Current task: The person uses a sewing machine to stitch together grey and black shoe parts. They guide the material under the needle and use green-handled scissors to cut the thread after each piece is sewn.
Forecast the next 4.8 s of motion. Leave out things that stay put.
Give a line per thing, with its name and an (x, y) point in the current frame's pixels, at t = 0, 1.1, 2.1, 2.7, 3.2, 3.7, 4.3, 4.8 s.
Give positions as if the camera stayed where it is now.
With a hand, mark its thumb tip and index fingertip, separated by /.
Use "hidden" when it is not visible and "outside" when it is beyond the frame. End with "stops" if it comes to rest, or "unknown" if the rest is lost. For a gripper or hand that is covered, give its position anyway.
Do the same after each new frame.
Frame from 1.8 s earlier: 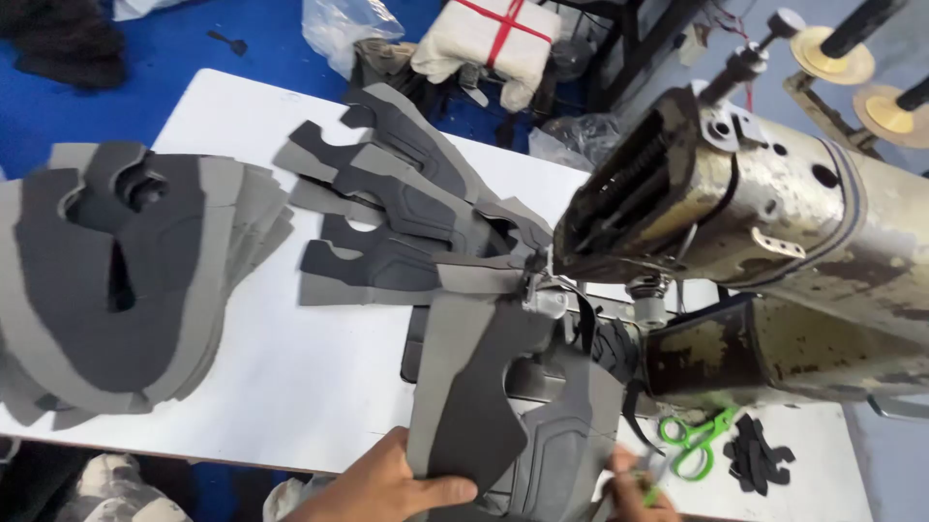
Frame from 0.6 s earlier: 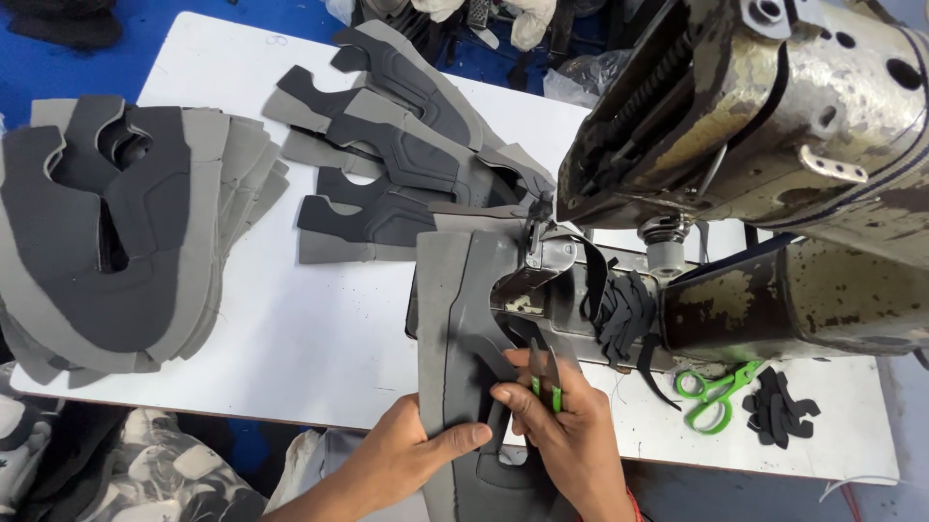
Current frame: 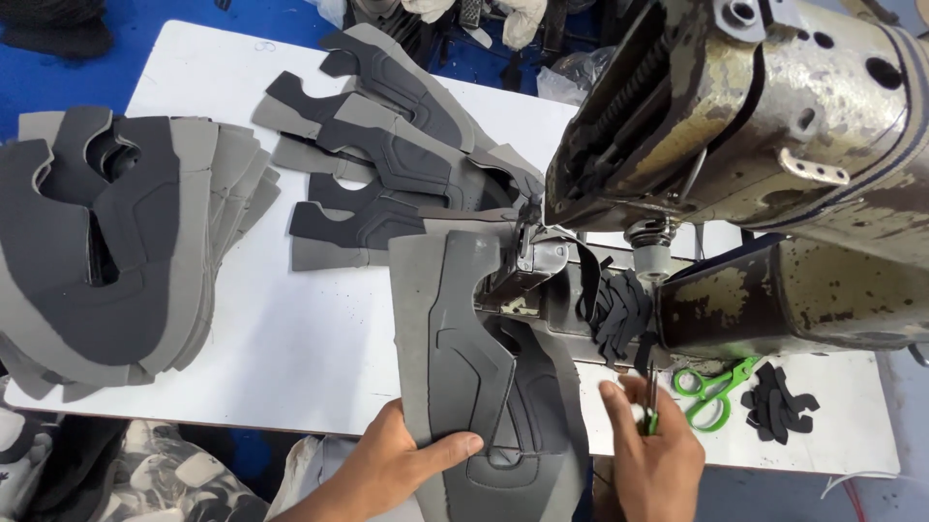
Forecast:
grey and black shoe upper: (486, 384) (511, 386) (495, 382) (495, 383) (498, 386) (506, 369) (509, 369) (450, 312)
green-handled thread snips: (649, 406) (632, 447) (561, 387) (557, 387) (574, 381) (582, 390) (579, 395) (538, 327)
left hand: (472, 442)/(468, 412) (475, 429)/(470, 402) (487, 455)/(492, 424) (482, 458)/(490, 425) (485, 453)/(486, 410) (482, 438)/(482, 421) (517, 364)/(510, 355) (500, 277)/(519, 266)
right hand: (607, 389)/(627, 384) (583, 435)/(601, 413) (505, 389)/(521, 355) (502, 387)/(521, 357) (531, 385)/(528, 356) (523, 378)/(535, 358) (530, 392)/(532, 380) (497, 320)/(496, 332)

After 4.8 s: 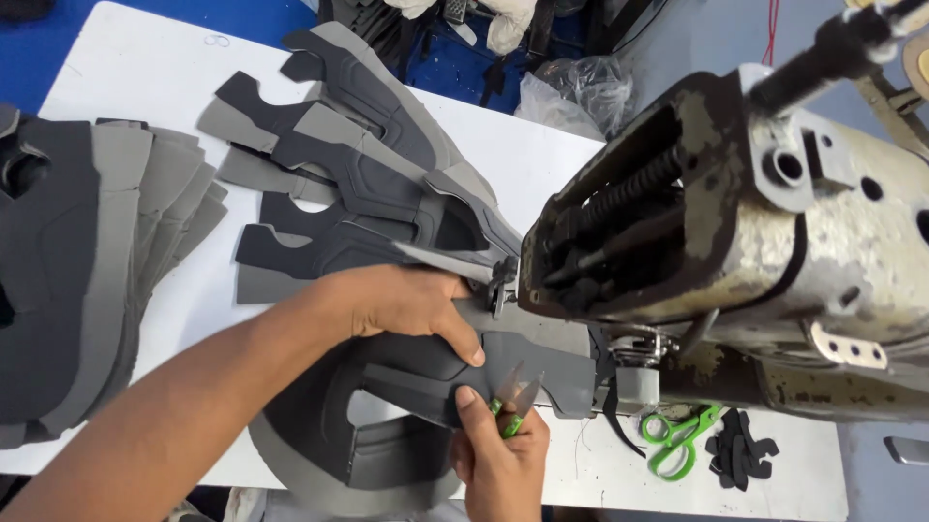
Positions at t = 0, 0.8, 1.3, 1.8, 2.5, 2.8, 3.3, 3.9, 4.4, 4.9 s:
grey and black shoe upper: (414, 384) (415, 361) (418, 376) (432, 365) (506, 379) (501, 378) (503, 377) (511, 346) (503, 326) (506, 324)
green-handled thread snips: (512, 405) (520, 372) (534, 363) (541, 355) (650, 472) (640, 468) (629, 480) (635, 439) (559, 467) (527, 472)
left hand: (474, 358)/(497, 335) (477, 323)/(483, 319) (467, 348)/(482, 317) (478, 321)/(488, 283) (490, 341)/(491, 325) (493, 371)/(492, 364) (493, 382)/(490, 370) (501, 347)/(488, 319) (489, 343)/(479, 305) (430, 280)/(368, 199)
right hand: (467, 392)/(464, 405) (476, 357)/(475, 378) (496, 350)/(488, 360) (510, 333)/(493, 362) (582, 439)/(619, 405) (563, 442)/(607, 404) (554, 448)/(604, 402) (564, 408)/(596, 386) (568, 434)/(534, 451) (548, 430)/(515, 434)

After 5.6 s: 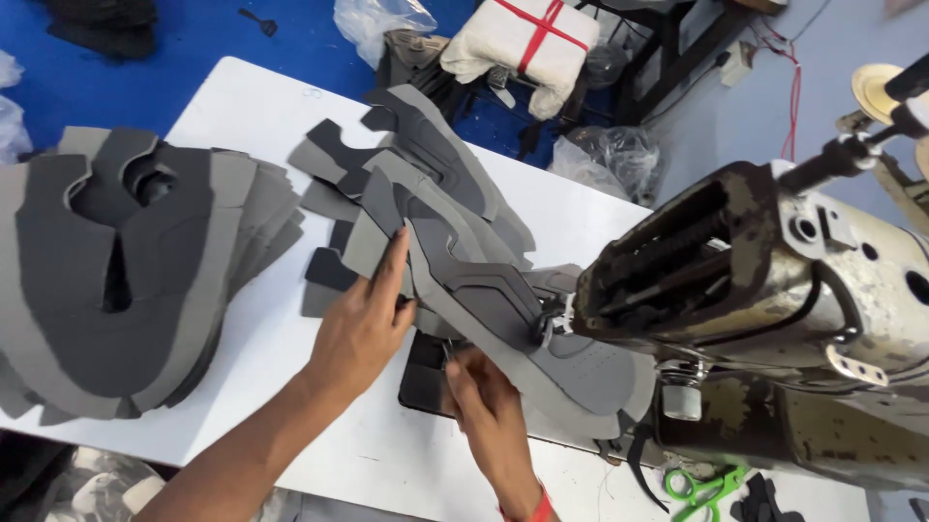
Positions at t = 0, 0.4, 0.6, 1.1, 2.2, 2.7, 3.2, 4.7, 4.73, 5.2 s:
grey and black shoe upper: (530, 334) (530, 334) (530, 334) (528, 335) (500, 329) (507, 335) (520, 344) (525, 303) (523, 304) (513, 290)
grey and black shoe upper: (399, 239) (370, 241) (364, 225) (406, 206) stops
green-handled thread snips: (454, 362) (416, 323) (415, 325) hidden (612, 377) (628, 422) (616, 443) (603, 382) (605, 376) (609, 363)
left hand: (412, 308)/(400, 230) (396, 321)/(383, 242) (381, 287)/(372, 234) (504, 272)/(493, 220) (506, 334)/(499, 291) (495, 365)/(491, 338) (505, 404)/(500, 346) (515, 355)/(505, 296) (516, 352)/(507, 292) (512, 303)/(530, 249)
right hand: (455, 363)/(450, 375) (420, 321)/(408, 349) (417, 322)/(412, 342) (488, 430)/(500, 399) (583, 357)/(584, 343) (608, 399)/(599, 372) (574, 422)/(597, 387) (566, 367)/(570, 356) (571, 359)/(571, 356) (571, 355)/(563, 327)

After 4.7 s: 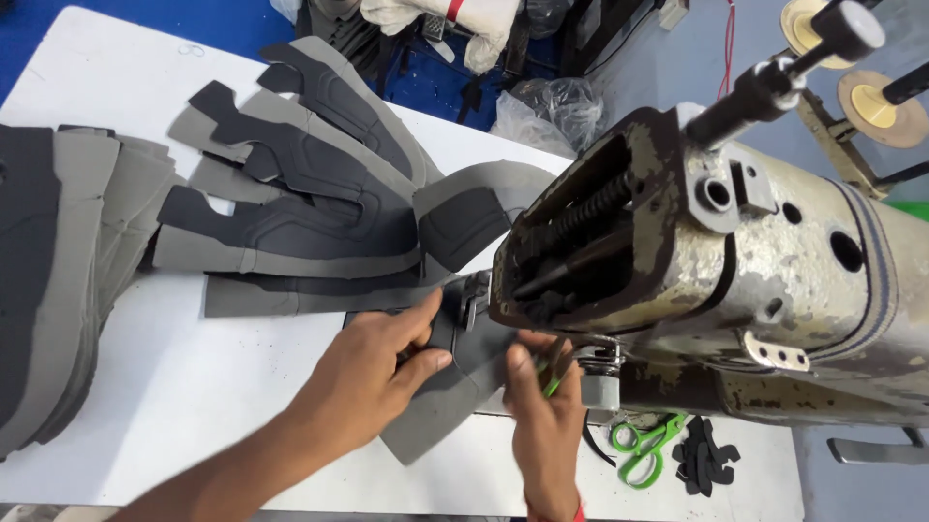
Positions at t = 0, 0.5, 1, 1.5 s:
grey and black shoe upper: (464, 297) (450, 284) (477, 255) (478, 245)
green-handled thread snips: (553, 371) (557, 358) (558, 394) (492, 426)
left hand: (449, 360)/(438, 291) (442, 305)/(461, 240) (460, 284)/(479, 258) (419, 298)/(416, 254)
right hand: (516, 356)/(517, 351) (516, 351)/(506, 322) (544, 364)/(529, 354) (486, 430)/(490, 409)

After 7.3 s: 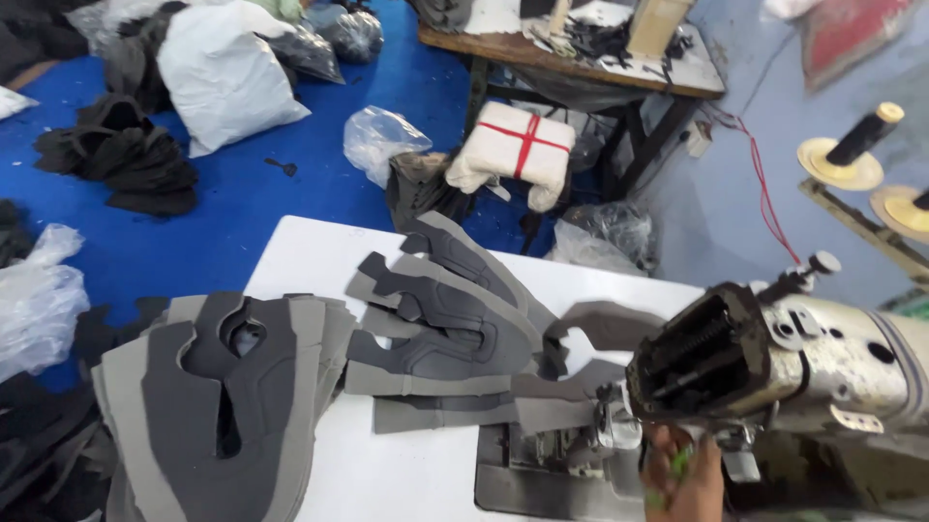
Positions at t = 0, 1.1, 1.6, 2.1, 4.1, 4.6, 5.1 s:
grey and black shoe upper: (218, 421) (218, 421) (218, 421) (218, 421) outside outside outside
green-handled thread snips: (676, 464) hidden (730, 469) outside hidden hidden hidden
right hand: (708, 429)/(668, 420) (674, 443)/(695, 456) (719, 459)/(727, 454) (733, 519)/(744, 498) unknown

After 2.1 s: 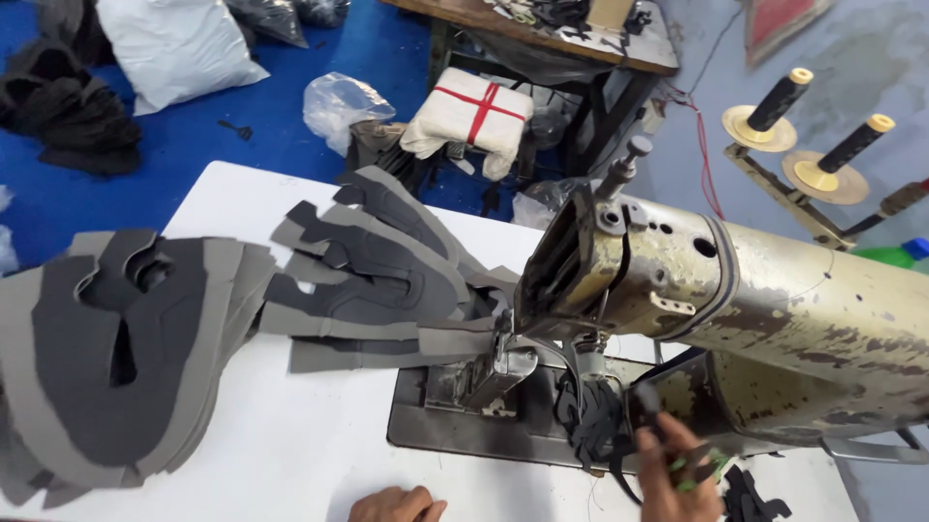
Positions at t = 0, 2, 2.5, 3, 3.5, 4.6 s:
grey and black shoe upper: (119, 360) (387, 436) (449, 450) (507, 464) (480, 461) (480, 456)
green-handled thread snips: (688, 464) hidden hidden hidden (528, 498) (539, 504)

